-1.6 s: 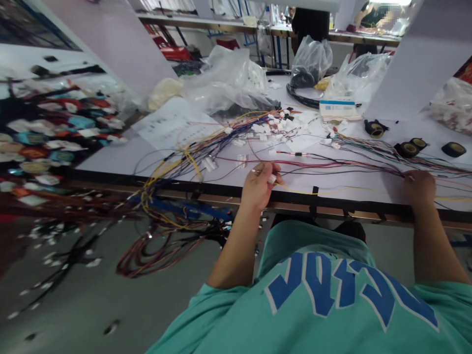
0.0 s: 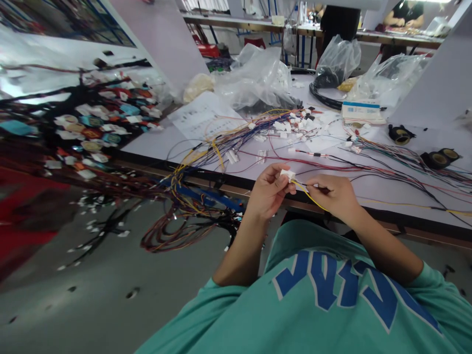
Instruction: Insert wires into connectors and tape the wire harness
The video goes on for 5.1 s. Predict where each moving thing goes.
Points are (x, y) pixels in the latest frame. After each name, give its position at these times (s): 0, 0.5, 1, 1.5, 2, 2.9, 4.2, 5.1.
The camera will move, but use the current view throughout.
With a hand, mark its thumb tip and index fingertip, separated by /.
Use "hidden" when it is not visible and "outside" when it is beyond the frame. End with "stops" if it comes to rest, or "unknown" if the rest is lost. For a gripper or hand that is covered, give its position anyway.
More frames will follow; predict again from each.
wire harness with white connector and yellow, black and red wires: (288, 176) (293, 185) (298, 192) (271, 176) (264, 185) (271, 183) (270, 184) (338, 170)
left hand: (290, 178)/(286, 171) (300, 189)/(292, 180) (308, 197)/(297, 189) (280, 179)/(267, 172) (267, 190)/(264, 183) (273, 184)/(271, 179) (273, 184)/(269, 179) (348, 163)/(354, 160)
right hand: (309, 188)/(303, 193) (312, 191)/(312, 200) (302, 199)/(304, 204) (332, 188)/(330, 193) (350, 168)/(345, 170) (352, 167)/(345, 167) (352, 165)/(354, 166) (358, 172)/(355, 171)

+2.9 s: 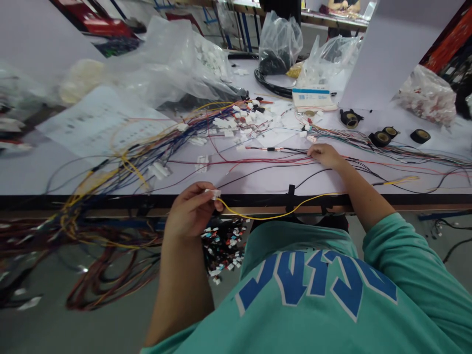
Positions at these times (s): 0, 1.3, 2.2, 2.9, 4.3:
wire harness with white connector and yellow, black and red wires: (213, 194) (213, 195) (294, 164) (223, 173) (238, 175)
left hand: (216, 195)/(213, 190) (217, 194)/(211, 190) (302, 155)/(308, 150) (221, 154)/(228, 162) (239, 150)/(241, 144)
right hand: (312, 156)/(306, 158) (310, 155)/(312, 156) (317, 161)/(314, 160) (310, 162)/(309, 163) (320, 148)/(321, 146)

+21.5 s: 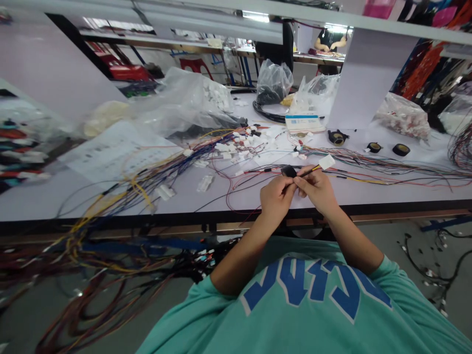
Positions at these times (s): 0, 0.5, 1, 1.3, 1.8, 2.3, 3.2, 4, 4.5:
wire harness with white connector and yellow, black and red wires: (325, 163) (328, 159) (332, 161) (334, 154) (331, 143) (330, 128) (215, 117) (173, 124) (147, 113)
black tape roll: (288, 173) (281, 171) (289, 178) (287, 166) (281, 162) (277, 176) (252, 160) (228, 160) (228, 185)
left hand: (295, 184)/(293, 188) (284, 171)/(291, 176) (295, 185)/(290, 179) (294, 174)/(292, 180) (280, 153)/(285, 160) (296, 183)/(267, 164) (242, 152)/(240, 162) (218, 160)/(219, 163) (217, 158)/(222, 164)
right hand: (292, 177)/(298, 177) (293, 171)/(301, 176) (296, 172)/(307, 174) (294, 170)/(298, 167) (287, 158)/(297, 163) (288, 145)/(301, 153) (247, 171)/(251, 157) (231, 162)/(222, 163) (241, 179)/(219, 178)

